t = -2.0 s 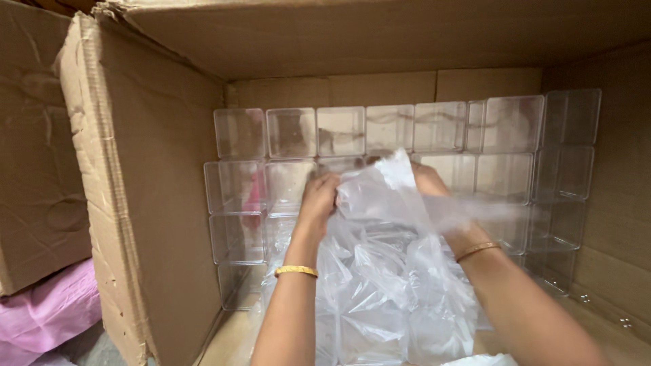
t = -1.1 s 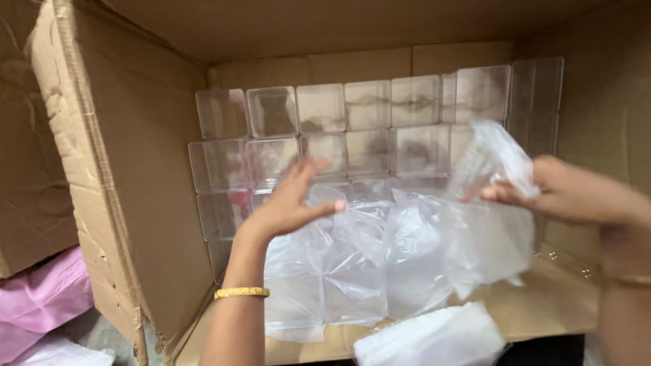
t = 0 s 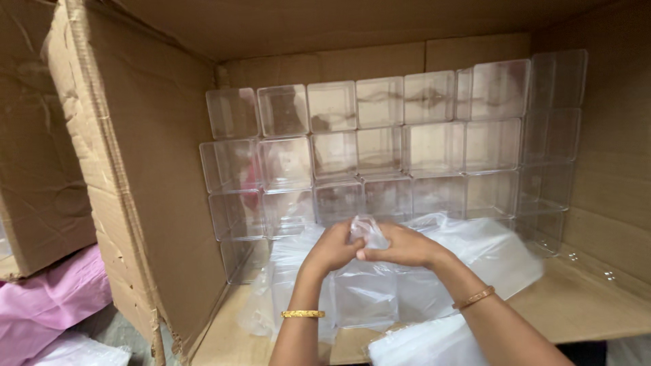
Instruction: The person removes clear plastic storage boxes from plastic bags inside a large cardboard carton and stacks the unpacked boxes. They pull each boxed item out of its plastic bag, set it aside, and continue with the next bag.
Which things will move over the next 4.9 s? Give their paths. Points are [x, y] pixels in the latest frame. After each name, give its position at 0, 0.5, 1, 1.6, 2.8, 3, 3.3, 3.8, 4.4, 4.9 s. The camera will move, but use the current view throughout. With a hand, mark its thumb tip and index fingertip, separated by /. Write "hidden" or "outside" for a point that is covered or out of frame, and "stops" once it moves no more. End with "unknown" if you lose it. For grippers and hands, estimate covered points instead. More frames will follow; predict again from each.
bunch of clear boxes in plastic bags: [392, 277] [380, 269] [381, 272] [373, 268] [374, 267] [375, 266] [378, 266] [380, 265] [374, 246] [374, 201]
left hand: [363, 239]/[362, 228] [371, 241]/[370, 225] [334, 253]/[329, 228] [350, 246]/[358, 233] [348, 246]/[352, 232] [345, 243]/[345, 229] [348, 243]/[345, 234] [358, 243]/[357, 224] [260, 248]/[256, 239] [311, 260]/[312, 257]
right hand: [361, 260]/[360, 228] [354, 256]/[348, 240] [349, 259]/[355, 251] [355, 259]/[348, 242] [351, 259]/[344, 224] [356, 260]/[343, 222] [357, 255]/[350, 239] [360, 253]/[353, 239] [356, 232]/[353, 231] [419, 151]/[412, 157]

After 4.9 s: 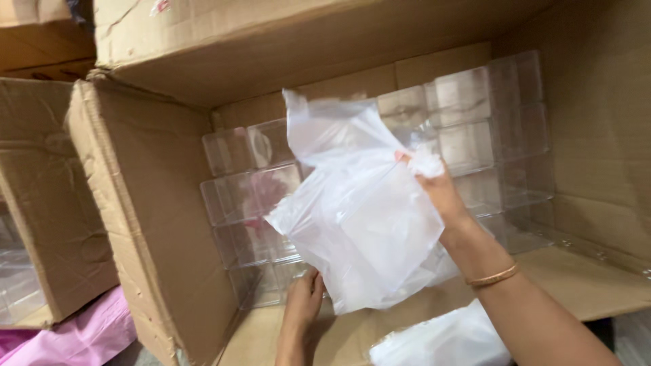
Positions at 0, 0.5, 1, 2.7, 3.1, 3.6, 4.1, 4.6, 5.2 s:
bunch of clear boxes in plastic bags: [366, 213] [445, 216] outside outside outside hidden hidden hidden hidden
left hand: [319, 278]/[321, 275] [365, 261]/[361, 256] [442, 220]/[444, 197] outside outside [354, 230]/[356, 219] [325, 254]/[329, 245] [334, 252]/[338, 244] [335, 252]/[340, 245]
right hand: [398, 161]/[393, 168] [545, 149]/[531, 152] outside outside outside [645, 247]/[597, 197] [420, 331]/[412, 323] outside/[441, 357] outside/[458, 364]

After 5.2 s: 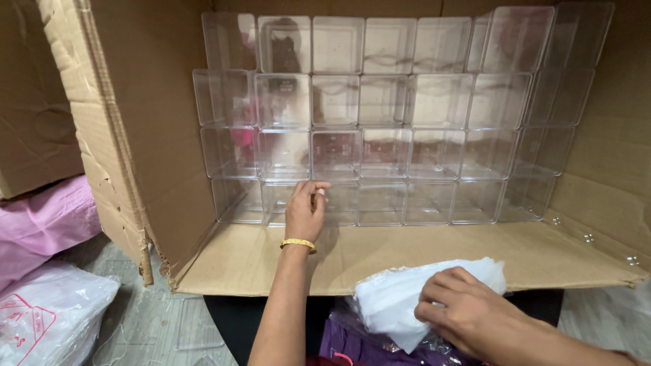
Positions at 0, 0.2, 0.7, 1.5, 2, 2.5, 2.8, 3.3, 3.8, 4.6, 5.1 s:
sheaf of thin white plastic bags: [422, 300] [407, 276] [409, 199] [352, 208] [345, 219] [338, 212] [329, 207] [351, 203] [355, 212] [356, 216] [351, 215]
crumpled translucent plastic bag: hidden hidden hidden [409, 232] [409, 232] [401, 261] [442, 208] [444, 5] [444, 15] stops
left hand: [322, 191]/[328, 186] [344, 178]/[355, 173] [322, 164]/[352, 172] [326, 181]/[339, 189] [329, 190]/[333, 181] [306, 186]/[308, 173] [296, 183]/[295, 173] [320, 186]/[319, 181] [328, 191]/[329, 181] [339, 169]/[336, 164] [317, 165]/[311, 141]
right hand: [433, 327]/[425, 315] [438, 281]/[429, 267] [413, 99]/[416, 92] [320, 292]/[316, 282] [390, 215]/[390, 202] [387, 260]/[369, 244] [438, 189]/[419, 177] [434, 23]/[441, 6] [359, 125]/[345, 96] [372, 182]/[370, 180] [374, 189]/[370, 188]

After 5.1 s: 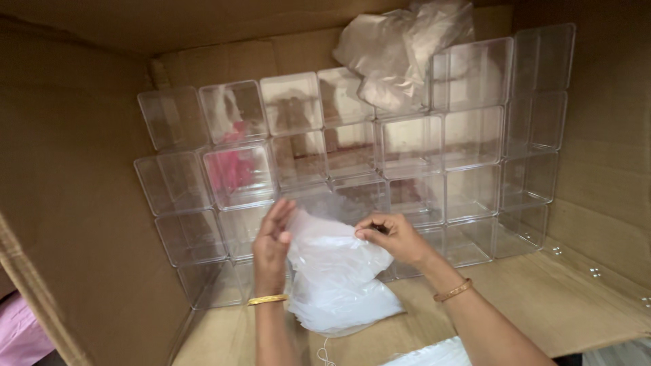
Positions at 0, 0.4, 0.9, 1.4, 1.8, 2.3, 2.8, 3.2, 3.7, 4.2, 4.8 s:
sheaf of thin white plastic bags: [339, 272] [343, 272] [353, 273] [364, 279] [360, 268] [351, 259] [354, 260] [347, 271] [312, 267] [256, 290] [283, 264]
clear square plastic box: [362, 201] [362, 201] [362, 201] [362, 201] [362, 202] [362, 203] [362, 204] [372, 222] [349, 229] [354, 294] [348, 306]
left hand: [291, 231]/[284, 200] [321, 225]/[315, 211] [322, 223]/[318, 212] [319, 222]/[327, 227] [301, 212]/[305, 208] [334, 198]/[324, 183] [331, 203]/[333, 183] [327, 198]/[333, 193] [306, 192]/[301, 187] [262, 211]/[275, 213] [280, 201]/[286, 195]
right hand: [360, 235]/[356, 233] [364, 229]/[362, 228] [367, 222]/[358, 220] [379, 209]/[374, 218] [426, 200]/[421, 190] [389, 186]/[393, 177] [396, 187]/[385, 172] [400, 182]/[396, 181] [362, 188]/[346, 185] [350, 243]/[351, 245] [322, 204]/[321, 198]

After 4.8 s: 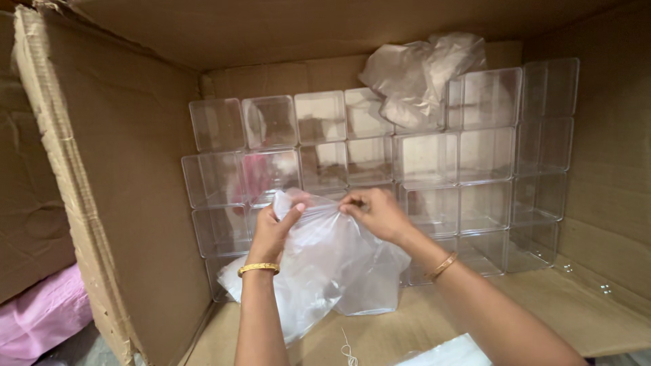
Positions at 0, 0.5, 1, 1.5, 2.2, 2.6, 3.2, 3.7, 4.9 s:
sheaf of thin white plastic bags: [300, 264] [312, 261] [286, 234] [309, 231] [254, 261] [287, 260] [313, 264] [332, 251] [286, 267]
clear square plastic box: [272, 176] [272, 176] [276, 177] [316, 192] [308, 302] [340, 292] stops
left hand: [301, 204]/[307, 200] [266, 207]/[270, 207] [243, 173]/[244, 151] [287, 182]/[291, 178] [278, 198]/[276, 189] [273, 167]/[289, 179] [306, 195]/[309, 198] [310, 205]/[303, 203] [288, 187]/[287, 186]
right hand: [340, 210]/[339, 206] [351, 191]/[348, 200] [310, 158]/[294, 147] [359, 163]/[354, 157] [296, 269]/[295, 267] [328, 207]/[318, 192] [340, 188]/[334, 188] [381, 181]/[377, 183] [319, 207]/[305, 211]

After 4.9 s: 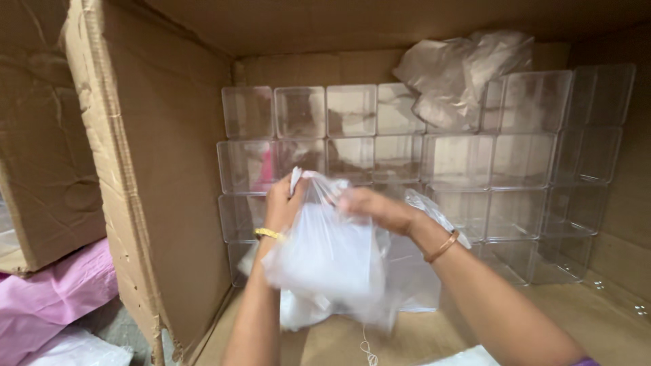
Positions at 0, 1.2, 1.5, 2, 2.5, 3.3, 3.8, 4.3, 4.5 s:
sheaf of thin white plastic bags: [300, 259] [274, 212] [286, 212] [269, 212] [277, 227] [304, 230] [304, 234] [364, 201] [379, 201]
clear square plastic box: [331, 254] [297, 287] stops
clear square plastic box: [245, 167] [245, 167] [245, 167] [245, 167] [255, 168] [324, 199] [349, 302] [357, 308] [357, 308]
left hand: [308, 180]/[307, 179] [222, 147]/[255, 157] [265, 171]/[269, 165] [224, 172]/[238, 182] [235, 175]/[234, 178] [286, 177]/[283, 190] [362, 179]/[360, 162] [383, 110]/[394, 138] [404, 141]/[406, 141]
right hand: [339, 203]/[324, 206] [282, 199]/[283, 180] [300, 179]/[297, 177] [325, 154]/[321, 166] [288, 144]/[276, 132] [343, 159]/[338, 159] [353, 264]/[346, 271] [418, 168]/[411, 152] [429, 160]/[421, 157]

